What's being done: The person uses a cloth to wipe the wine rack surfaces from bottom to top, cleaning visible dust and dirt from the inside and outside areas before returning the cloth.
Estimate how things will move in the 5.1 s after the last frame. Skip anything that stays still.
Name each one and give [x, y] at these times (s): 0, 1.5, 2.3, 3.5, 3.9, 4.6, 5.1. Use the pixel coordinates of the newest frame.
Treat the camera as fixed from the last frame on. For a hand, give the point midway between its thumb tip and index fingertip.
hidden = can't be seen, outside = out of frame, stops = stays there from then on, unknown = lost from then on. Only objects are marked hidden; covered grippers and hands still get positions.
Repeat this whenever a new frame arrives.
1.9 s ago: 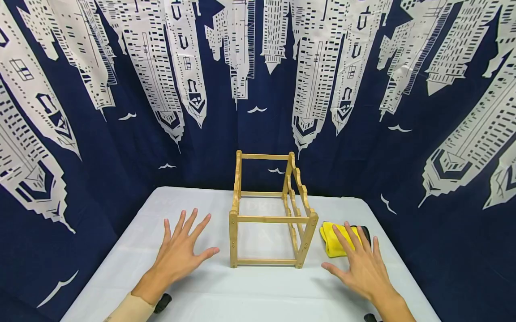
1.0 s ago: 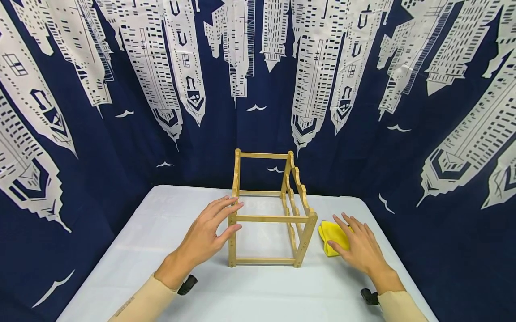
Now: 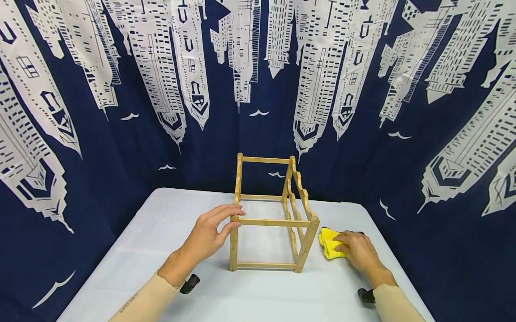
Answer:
yellow cloth with dark backing: [336, 242] [273, 245] [238, 244] [238, 256] [238, 243] [255, 246] [248, 257]
right hand: [340, 244] [278, 245] [242, 233] [244, 248] [246, 240] [262, 245] [249, 259]

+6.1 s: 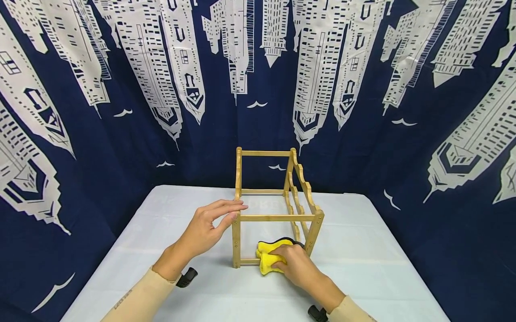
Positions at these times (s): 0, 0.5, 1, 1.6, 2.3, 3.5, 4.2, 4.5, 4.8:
yellow cloth with dark backing: [272, 254] [257, 256] [251, 256] [269, 239] [276, 202] [252, 219] [296, 210] [306, 207] [342, 213]
right hand: [276, 260] [259, 261] [254, 258] [275, 238] [288, 205] [253, 220] [296, 221] [307, 213] [355, 207]

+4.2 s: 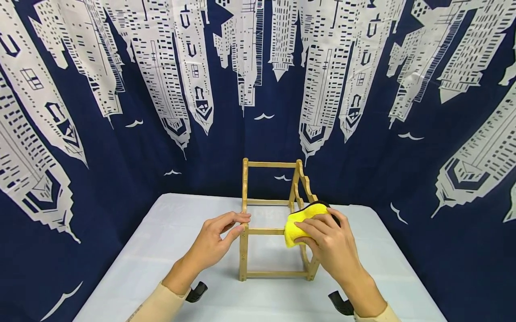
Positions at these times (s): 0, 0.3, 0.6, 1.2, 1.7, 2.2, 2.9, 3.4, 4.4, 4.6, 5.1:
yellow cloth with dark backing: [303, 222] [314, 219] [350, 226] [340, 253] [337, 254] [329, 252] [325, 251] [319, 263] [314, 274] [317, 273] [329, 233]
right hand: [303, 233] [314, 226] [362, 220] [347, 239] [345, 239] [342, 240] [336, 237] [325, 247] [319, 272] [324, 266] [337, 231]

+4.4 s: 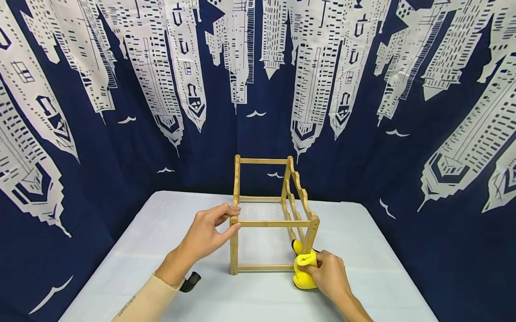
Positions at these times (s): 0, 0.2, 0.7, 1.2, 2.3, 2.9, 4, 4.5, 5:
wooden wine rack: [268, 215] [269, 216] [268, 215] [267, 214] [267, 214] [257, 211] [262, 209] [267, 209] [276, 211]
yellow cloth with dark backing: [304, 267] [307, 266] [317, 226] [331, 218] [334, 231] [329, 234] [323, 238] [319, 241] [298, 246]
left hand: [245, 222] [245, 222] [245, 222] [257, 217] [315, 225] [296, 229] [274, 227] [258, 224] [247, 217]
right hand: [309, 265] [314, 259] [325, 224] [340, 211] [343, 227] [338, 230] [332, 233] [326, 239] [307, 246]

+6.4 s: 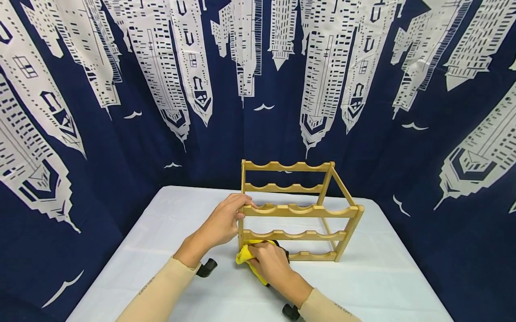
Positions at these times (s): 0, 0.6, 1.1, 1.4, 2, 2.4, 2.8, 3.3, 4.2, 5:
yellow cloth with dark backing: [252, 257] [252, 257] [261, 255] [265, 255] [287, 255] [293, 254] [304, 255] [315, 253] [277, 254] [255, 256]
right hand: [254, 257] [255, 257] [269, 256] [273, 256] [296, 256] [301, 255] [312, 253] [326, 254] [279, 256] [258, 258]

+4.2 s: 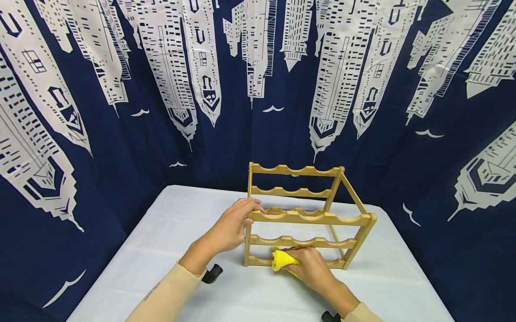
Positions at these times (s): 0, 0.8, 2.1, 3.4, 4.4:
yellow cloth with dark backing: [284, 260] [261, 262] [263, 237] [261, 241] [307, 244]
right hand: [286, 262] [264, 264] [267, 233] [270, 242] [318, 245]

